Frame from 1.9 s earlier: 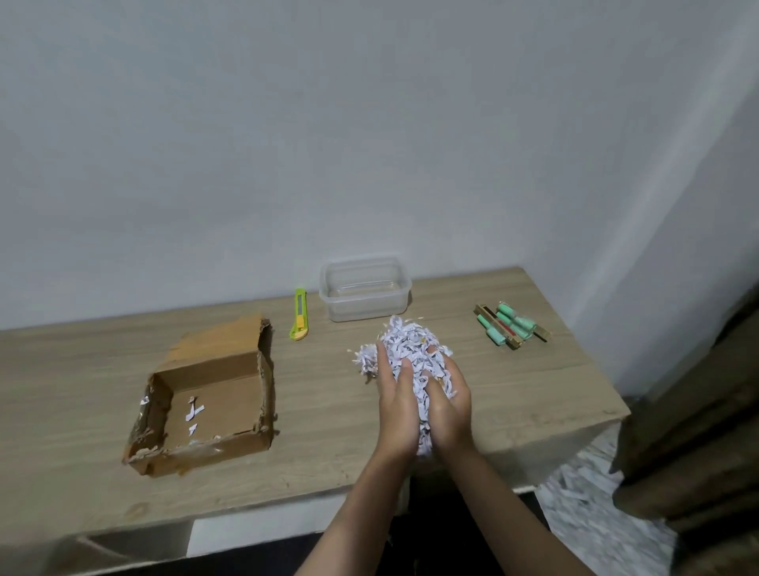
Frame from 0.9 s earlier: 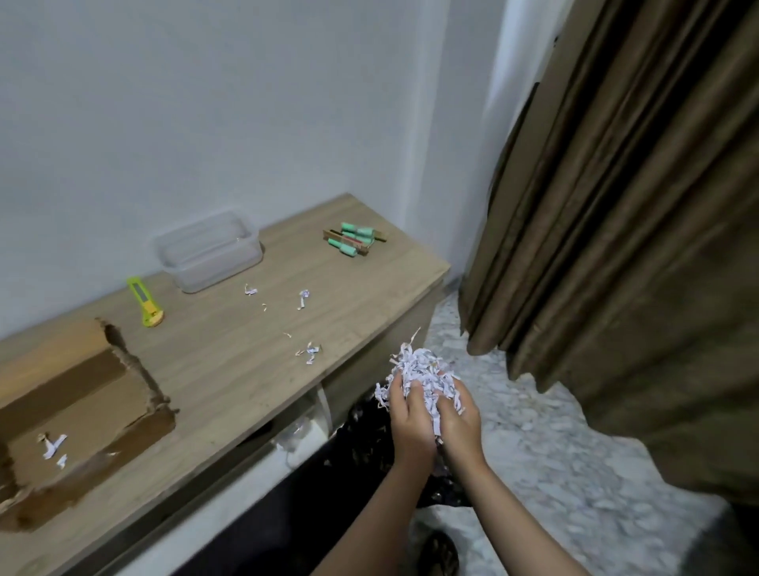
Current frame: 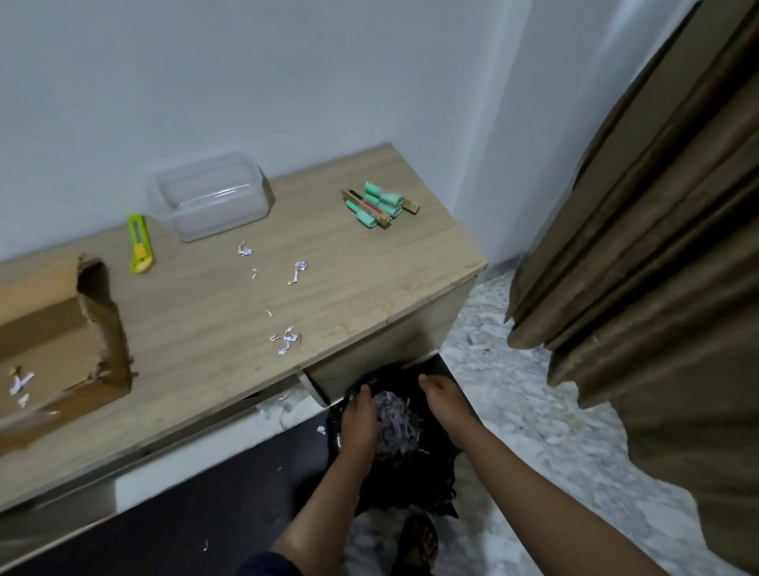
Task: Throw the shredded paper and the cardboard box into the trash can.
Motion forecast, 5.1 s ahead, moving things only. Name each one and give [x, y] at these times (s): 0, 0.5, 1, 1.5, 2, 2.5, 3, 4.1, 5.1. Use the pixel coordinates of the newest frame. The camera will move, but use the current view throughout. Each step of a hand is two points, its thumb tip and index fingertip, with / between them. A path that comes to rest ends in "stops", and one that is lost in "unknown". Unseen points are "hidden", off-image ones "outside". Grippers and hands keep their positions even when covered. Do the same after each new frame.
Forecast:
small white paper scraps: [286, 340] [286, 340] [284, 314] [251, 280] [264, 275] hidden hidden hidden hidden
cardboard box: [53, 356] [53, 356] [53, 356] [53, 356] [53, 356] [53, 356] [53, 356] [53, 356] [32, 362]
left hand: [365, 384]/[373, 390] [244, 335]/[247, 326] [220, 334]/[200, 306] [221, 334]/[200, 307] [222, 335]/[199, 307] [222, 339]/[202, 313] [218, 335]/[198, 309] [200, 350]/[208, 339] outside
right hand: [420, 373]/[417, 383] [325, 326]/[333, 297] [251, 314]/[298, 253] [223, 277]/[229, 250] [241, 290]/[256, 251] [286, 311]/[268, 309] [366, 339]/[366, 329] [320, 363]/[341, 389] [42, 253]/[31, 279]

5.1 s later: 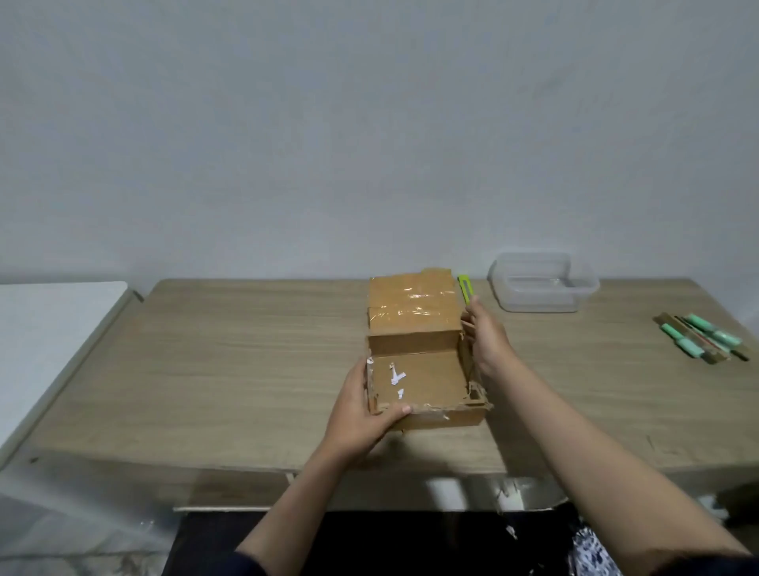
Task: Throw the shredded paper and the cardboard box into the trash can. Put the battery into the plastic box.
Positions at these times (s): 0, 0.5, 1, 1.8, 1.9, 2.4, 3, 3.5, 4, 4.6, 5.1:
cardboard box: [422, 368] [426, 379] [450, 389] outside outside outside outside hidden hidden hidden hidden
bundle of green and copper batteries: [700, 337] [700, 337] [700, 337] [700, 337] [700, 337] [700, 337] [700, 337] [685, 335] [656, 337] [555, 261] [518, 293]
left hand: [412, 408]/[385, 355] [396, 421]/[353, 368] [417, 397]/[413, 373] outside outside [716, 574]/[650, 547] [722, 470]/[694, 441] [574, 322]/[532, 293] [554, 283]/[509, 274] [548, 287]/[507, 270] [548, 281]/[502, 275]
right hand: [470, 296]/[452, 310] [461, 346]/[461, 337] [483, 391]/[493, 364] outside outside outside outside [694, 342]/[709, 321] [662, 337]/[662, 315] [560, 263]/[555, 236] [532, 294]/[519, 271]

